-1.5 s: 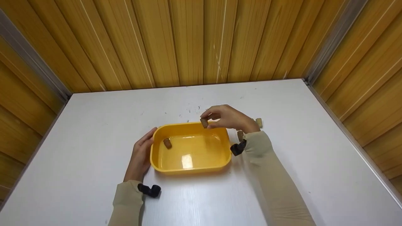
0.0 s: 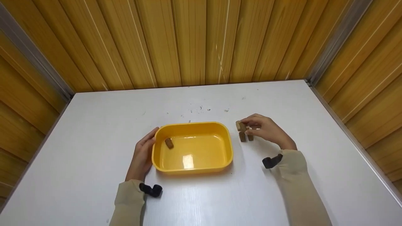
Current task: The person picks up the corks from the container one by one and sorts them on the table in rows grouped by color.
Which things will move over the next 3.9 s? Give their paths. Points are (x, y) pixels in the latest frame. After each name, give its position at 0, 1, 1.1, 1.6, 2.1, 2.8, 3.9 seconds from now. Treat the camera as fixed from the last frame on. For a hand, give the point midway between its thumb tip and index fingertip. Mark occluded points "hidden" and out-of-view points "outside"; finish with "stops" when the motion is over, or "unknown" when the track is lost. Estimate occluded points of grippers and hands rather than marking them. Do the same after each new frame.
dark brown cork: (242, 127) (255, 132) stops
right hand: (247, 129) (259, 133) (260, 133) (262, 136) (262, 137) (262, 136) (237, 119)

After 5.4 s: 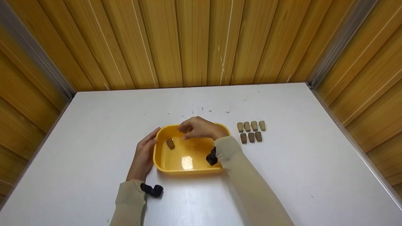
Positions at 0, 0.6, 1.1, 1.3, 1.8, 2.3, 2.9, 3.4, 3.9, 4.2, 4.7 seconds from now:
dark brown cork: (170, 144) (170, 144) (170, 145) (170, 145) (172, 145) (177, 141) (190, 130) (204, 125) (222, 123) (233, 124) (249, 127)
right hand: (184, 136) (176, 146) (175, 151) (175, 152) (177, 150) (181, 144) (194, 134) (208, 128) (227, 125) (237, 126) (255, 129)

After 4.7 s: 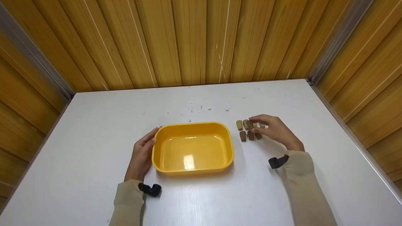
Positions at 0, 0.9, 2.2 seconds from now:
dark brown cork: (248, 125) (264, 131) (265, 133)
right hand: (254, 127) (268, 133) (270, 135)

